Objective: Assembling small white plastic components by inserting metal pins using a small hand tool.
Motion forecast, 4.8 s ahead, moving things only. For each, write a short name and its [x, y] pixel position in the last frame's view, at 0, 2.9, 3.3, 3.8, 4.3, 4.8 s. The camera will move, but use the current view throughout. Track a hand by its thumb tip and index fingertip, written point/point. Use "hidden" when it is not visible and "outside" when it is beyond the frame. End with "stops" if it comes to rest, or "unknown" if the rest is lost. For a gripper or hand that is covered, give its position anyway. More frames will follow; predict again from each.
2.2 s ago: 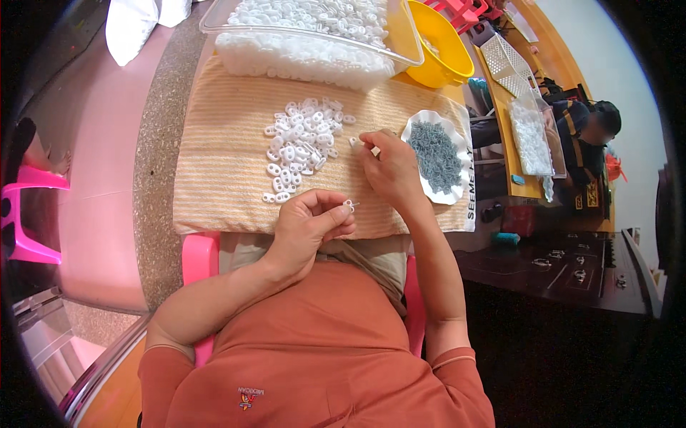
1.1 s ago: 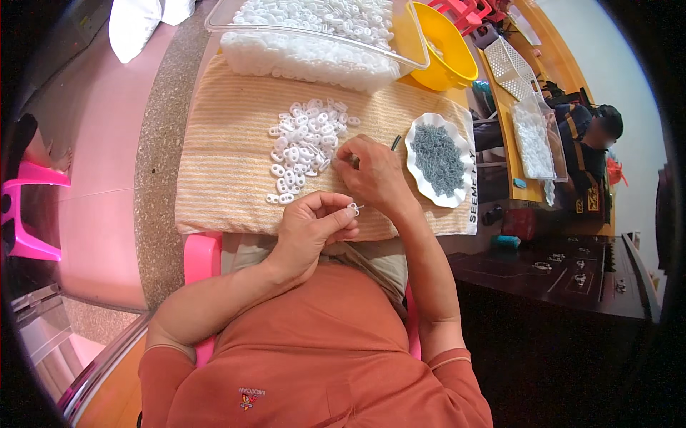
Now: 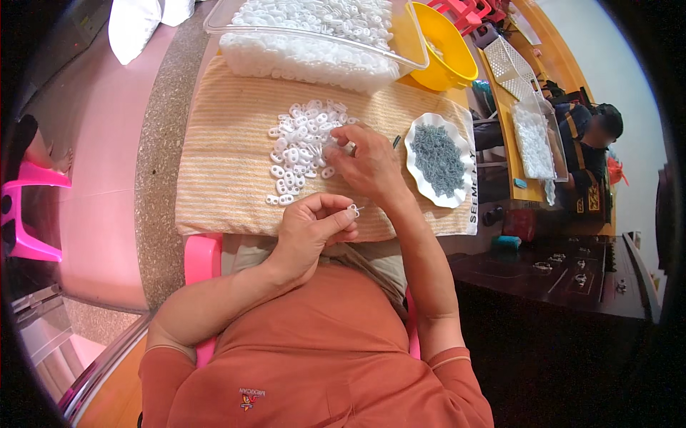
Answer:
white oval two-hole plastic shell: hidden [369, 198] [369, 201] [366, 205] [362, 209] [361, 209]
right hand: [334, 150]/[339, 138] [371, 206]/[366, 188] [370, 209]/[364, 190] [370, 214]/[362, 195] [367, 217]/[358, 199] [365, 219]/[355, 201]

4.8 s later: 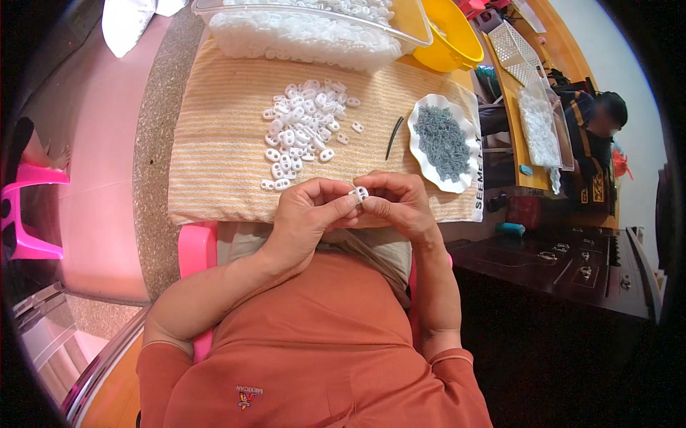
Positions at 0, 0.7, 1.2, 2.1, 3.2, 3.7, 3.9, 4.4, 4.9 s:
left hand: [351, 196]/[352, 191] [355, 198]/[357, 192] [357, 205]/[354, 205] [354, 199]/[354, 199] [361, 202]/[360, 203] [364, 209]/[363, 208] stops
right hand: [366, 204]/[355, 184] [373, 204]/[360, 186] [369, 215]/[357, 199] [455, 80]/[451, 85] [352, 142]/[354, 133] [335, 164]/[342, 154] [340, 173]/[349, 163] [349, 161]/[354, 153] [351, 145]/[353, 138]

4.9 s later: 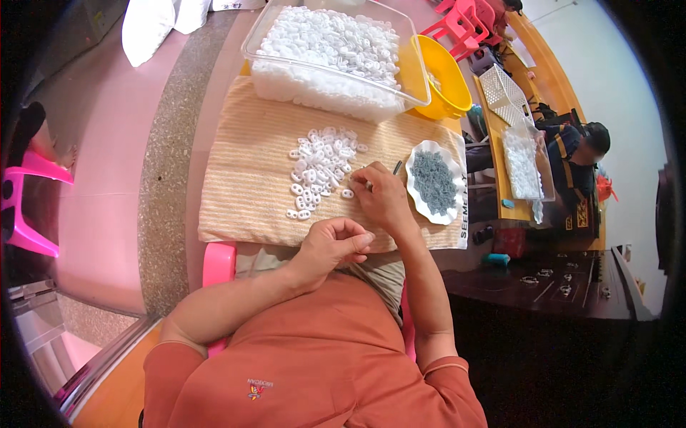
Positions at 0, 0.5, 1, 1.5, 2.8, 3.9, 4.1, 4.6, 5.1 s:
small white plastic insert: [350, 180] [354, 198] [358, 222] [357, 225] [360, 230] [359, 231] [361, 234] [367, 236] [367, 232]
tiny grey metal spring: hidden hidden hidden hidden hidden hidden hidden [397, 211] [368, 226]
left hand: [367, 236]/[367, 237] [352, 221]/[356, 217] [349, 217]/[359, 219] [350, 216]/[356, 221] [352, 221]/[357, 227] [352, 223]/[355, 224] [353, 225]/[354, 221] [360, 233]/[361, 228] [359, 230]/[363, 232]
right hand: [357, 183]/[359, 177] [363, 205]/[366, 200] [359, 232]/[361, 221] [414, 206]/[423, 195] [410, 200]/[416, 194] [414, 203]/[416, 198] [418, 202]/[419, 199] [400, 214]/[402, 209] [372, 233]/[375, 223]

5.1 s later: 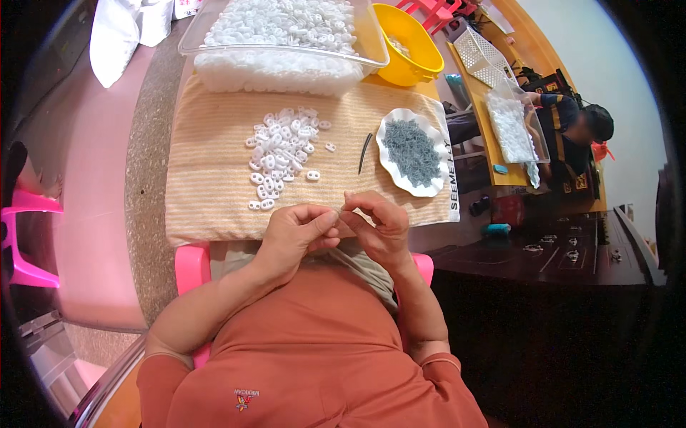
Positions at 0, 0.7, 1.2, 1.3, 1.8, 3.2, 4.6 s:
right hand: [348, 215]/[349, 204] [342, 220]/[343, 210] [344, 220]/[339, 221] [343, 219]/[338, 220] [348, 210]/[345, 208] [346, 206]/[342, 204] [339, 213]/[339, 214]

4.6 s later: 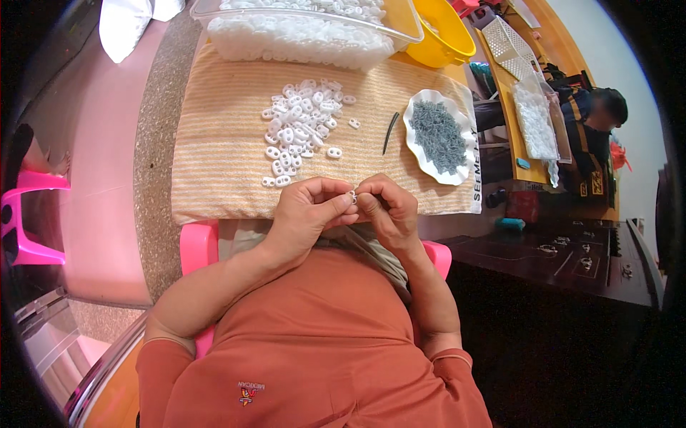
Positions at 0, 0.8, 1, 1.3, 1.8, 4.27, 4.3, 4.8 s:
small white plastic insert: [353, 197] [352, 196] [351, 195] [354, 195] [350, 190] [344, 185] stops
tiny grey metal spring: [355, 196] [354, 195] [353, 194] [356, 192] [353, 189] [350, 182] stops
left hand: [347, 196]/[350, 190] [348, 195]/[351, 191] [349, 197]/[352, 193] [350, 197]/[353, 193] [344, 188]/[347, 184] [338, 185]/[342, 179] stops
right hand: [360, 195]/[359, 196] [359, 194]/[357, 198] [358, 194]/[352, 201] [361, 191]/[353, 199] [364, 190]/[356, 185] [355, 165]/[351, 155] [355, 165]/[350, 156] [362, 171]/[358, 155]

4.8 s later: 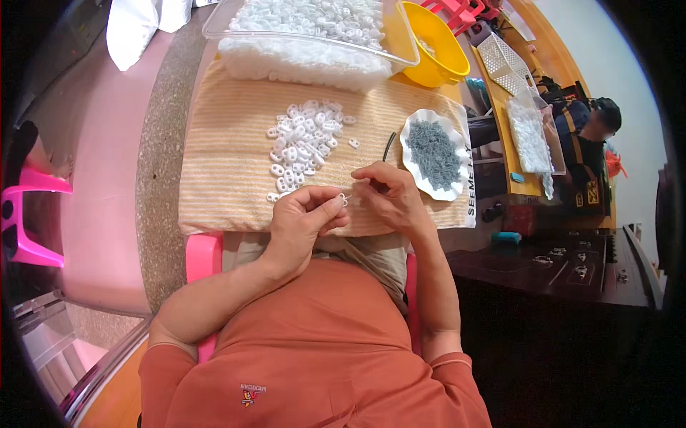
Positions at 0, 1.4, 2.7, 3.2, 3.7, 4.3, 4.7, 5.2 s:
white oval two-hole plastic shell: hidden [358, 187] [356, 195] [355, 197] [355, 196] [354, 198] [350, 200] [348, 200]
right hand: [360, 187]/[357, 172] [359, 196]/[354, 177] [359, 204]/[352, 185] [359, 207]/[351, 188] [358, 208]/[351, 188] [358, 209]/[350, 190] stops

